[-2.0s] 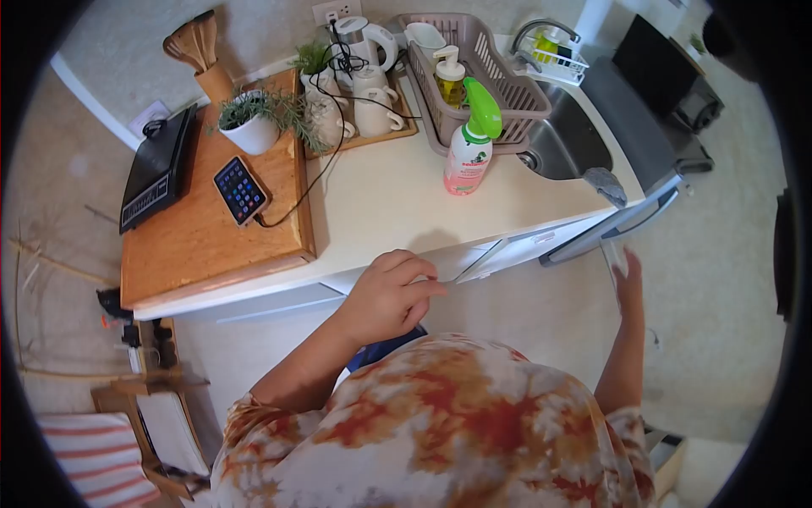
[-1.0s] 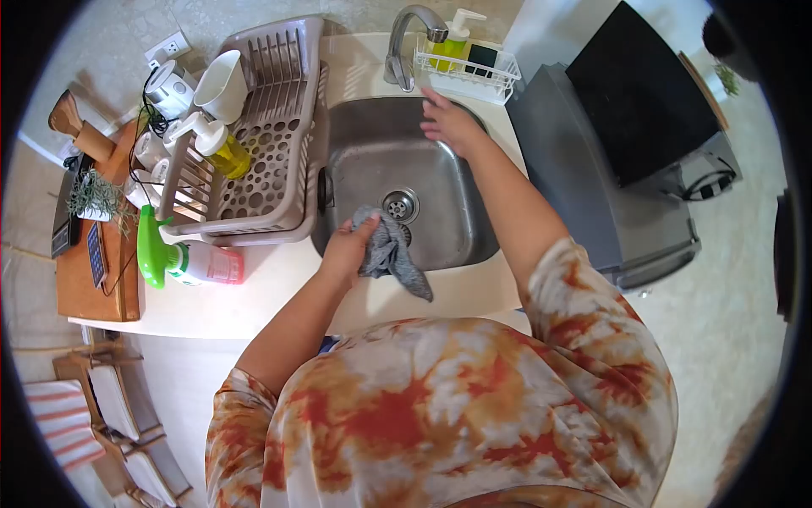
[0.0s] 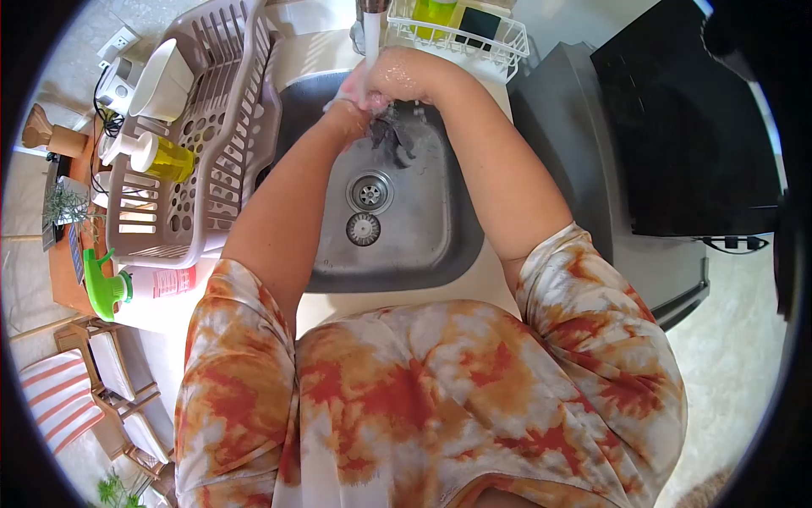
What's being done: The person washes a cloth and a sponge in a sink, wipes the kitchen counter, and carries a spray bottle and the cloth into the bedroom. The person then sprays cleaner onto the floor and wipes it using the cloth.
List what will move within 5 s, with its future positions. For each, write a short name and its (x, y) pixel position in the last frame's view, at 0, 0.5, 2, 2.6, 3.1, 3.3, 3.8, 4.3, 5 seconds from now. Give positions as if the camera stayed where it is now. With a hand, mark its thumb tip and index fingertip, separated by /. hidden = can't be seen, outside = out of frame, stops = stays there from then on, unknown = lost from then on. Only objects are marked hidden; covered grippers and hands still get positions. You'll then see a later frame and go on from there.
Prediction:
gray cleaning cloth: (390, 132) (377, 125) (380, 124) (316, 202) (372, 158) (375, 147) (378, 148) (372, 141) (368, 162)
left hand: (391, 90)/(392, 65) (368, 109)/(366, 108) (375, 109)/(369, 105) (332, 230)/(334, 225) (370, 130)/(369, 139) (376, 110)/(364, 117) (381, 117)/(382, 117) (339, 104)/(341, 97) (355, 143)/(368, 156)
right hand: (354, 88)/(351, 92) (363, 115)/(353, 104) (401, 125)/(409, 119) (345, 203)/(330, 205) (360, 130)/(355, 133) (368, 107)/(361, 106) (386, 91)/(358, 59) (370, 161)/(376, 150) (371, 162)/(369, 144)

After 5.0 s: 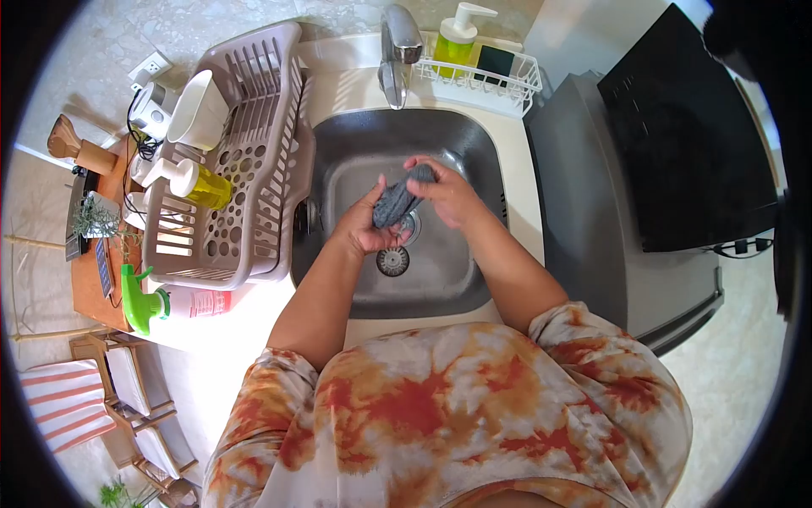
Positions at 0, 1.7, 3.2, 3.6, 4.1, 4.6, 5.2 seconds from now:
gray cleaning cloth: (400, 197) (363, 286) (365, 277) (346, 247) (351, 203) (333, 211) (299, 219)
green and yellow sponge: (495, 62) (495, 62) (506, 56) (516, 81) (407, 227) (388, 227) (351, 202)
left hand: (386, 179)/(399, 191) (346, 296)/(339, 278) (345, 284)/(346, 259) (364, 260)/(357, 239) (383, 216)/(382, 201) (364, 217)/(367, 213) (324, 210)/(325, 206)
right hand: (405, 197)/(402, 181) (408, 211)/(411, 204) (520, 39)/(522, 49) (523, 60)/(520, 63) (411, 183)/(411, 186) (416, 192)/(419, 198) (416, 191)/(418, 194)

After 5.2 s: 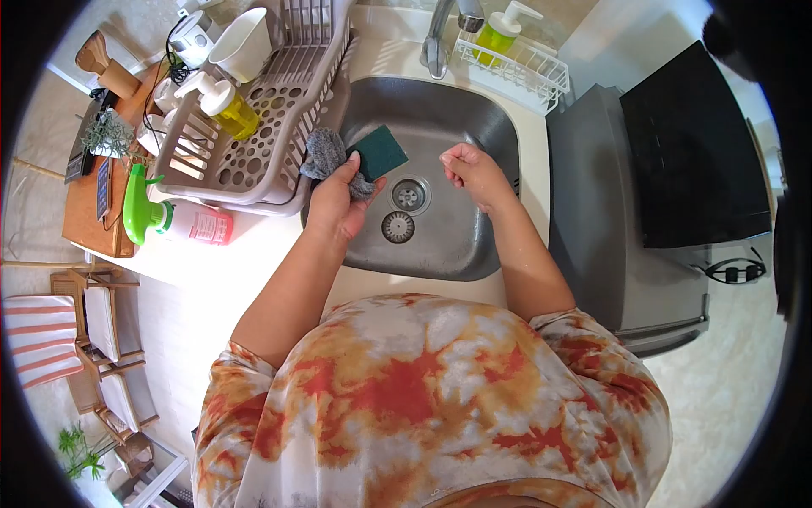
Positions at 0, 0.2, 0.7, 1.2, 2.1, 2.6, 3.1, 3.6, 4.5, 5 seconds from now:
gray cleaning cloth: (326, 156) (326, 158) (325, 164) (329, 170) (336, 172) (332, 189) (347, 233) (349, 235) stops
green and yellow sponge: (378, 152) (377, 153) (374, 153) (375, 155) (382, 161) (377, 194) (362, 209) (363, 209) (366, 211) (504, 101)
left hand: (354, 151)/(353, 150) (353, 152)/(353, 150) (350, 156)/(352, 155) (351, 159)/(356, 159) (364, 163)/(366, 165) (360, 196)/(353, 187) (346, 234)/(344, 206) (346, 235)/(345, 207) (351, 239)/(348, 210) (359, 240)/(357, 213)
right hand: (442, 154)/(443, 158) (437, 144)/(437, 147) (384, 167)/(383, 176) (422, 149)/(419, 160) (402, 163)/(399, 167) (452, 89)/(446, 91) (435, 62)/(428, 68) (417, 96)/(414, 106) (416, 225)/(406, 189) (507, 108)/(510, 86)

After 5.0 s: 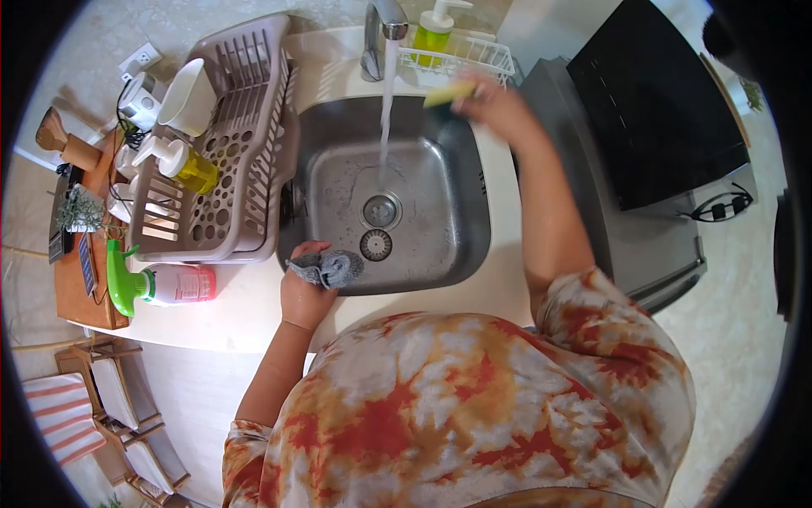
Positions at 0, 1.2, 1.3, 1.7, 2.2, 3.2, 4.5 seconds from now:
gray cleaning cloth: (330, 268) (295, 272) (296, 271) (296, 269) (361, 224) (373, 223) (398, 243)
green and yellow sponge: (449, 99) (474, 62) stops
round metal sink strainer: (376, 245) (376, 215) stops
left hand: (336, 269)/(328, 243) (321, 265)/(311, 248) (321, 265)/(311, 248) (321, 264)/(312, 250) (378, 247)/(367, 234) (384, 238)/(393, 235) (389, 267)/(379, 242)
right hand: (453, 105)/(452, 83) (377, 219)/(377, 203) (380, 210)/(376, 202) (402, 168)/(406, 160) (348, 227)/(346, 211) (369, 230)/(358, 207) (394, 243)/(398, 234)

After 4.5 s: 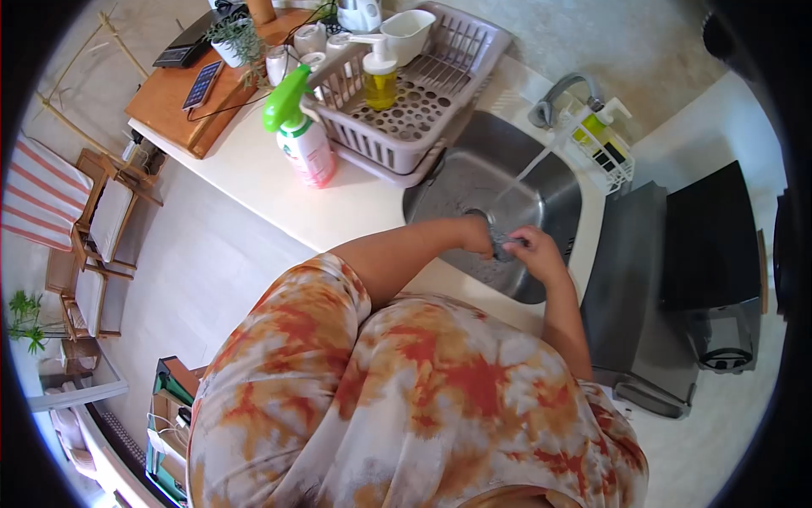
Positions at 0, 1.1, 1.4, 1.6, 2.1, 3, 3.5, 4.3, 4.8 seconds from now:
gray cleaning cloth: (501, 245) (344, 223) (274, 181) (257, 152) (279, 116) (287, 124) (256, 137) (297, 211) (468, 433)
spray bottle with green trigger: (304, 142) (184, 179) (145, 232) (145, 241) (150, 245) (162, 248) (159, 275) (146, 260) (131, 273)
left hand: (480, 260)/(479, 240) (199, 192)/(182, 166) (161, 238)/(140, 216) (160, 245)/(142, 226) (167, 252)/(151, 227) (178, 255)/(159, 230) (170, 279)/(148, 261) (159, 279)/(144, 239) (140, 308)/(131, 248)
right hand: (506, 240)/(509, 236) (310, 247)/(311, 235) (240, 203)/(236, 189) (220, 163)/(223, 148) (255, 113)/(260, 100) (258, 111)/(272, 97) (229, 135)/(238, 124) (276, 221)/(287, 194) (431, 432)/(457, 408)

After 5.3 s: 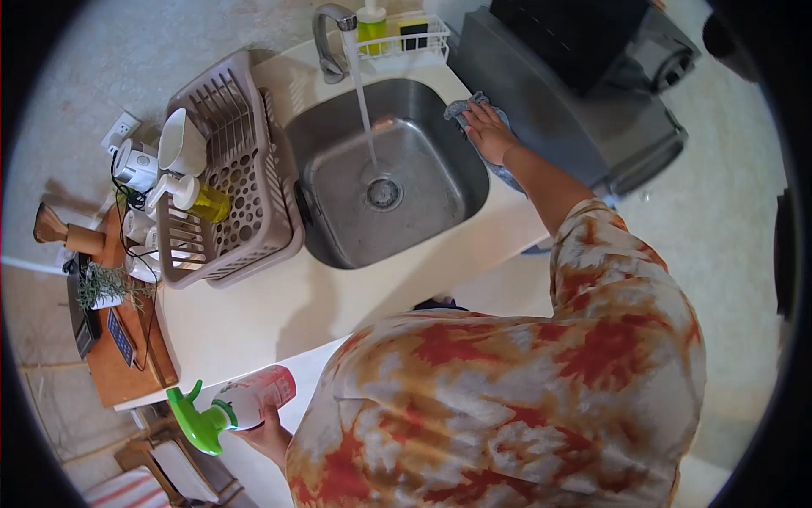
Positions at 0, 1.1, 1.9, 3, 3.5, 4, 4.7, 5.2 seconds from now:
gray cleaning cloth: (482, 123) (497, 148) (296, 356) (259, 404) (272, 385) (264, 410) (243, 496) (234, 507)
green and yellow sponge: (414, 34) (414, 34) (414, 34) (414, 34) (390, 41) (376, 51) hidden hidden
spray bottle with green trigger: (241, 403) (253, 423) (256, 460) (291, 425) (306, 405) (298, 404) (241, 488) (193, 492)
chrome faucet lever: (332, 67) (332, 67) (332, 67) (323, 82) (317, 84) (317, 84) hidden hidden
left hand: (266, 395)/(220, 396) (275, 411)/(232, 418) (277, 458)/(230, 440) (316, 418)/(284, 410) (333, 397)/(296, 395) (326, 398)/(288, 401) (260, 478)/(247, 491) (241, 506)/outside
right hand: (467, 125)/(464, 108) (497, 144)/(477, 131) (273, 357)/(270, 338) (358, 91)/(337, 86) (390, 34)/(384, 26) (381, 17)/(376, 9) (250, 505)/(201, 477) (180, 495)/(156, 480)

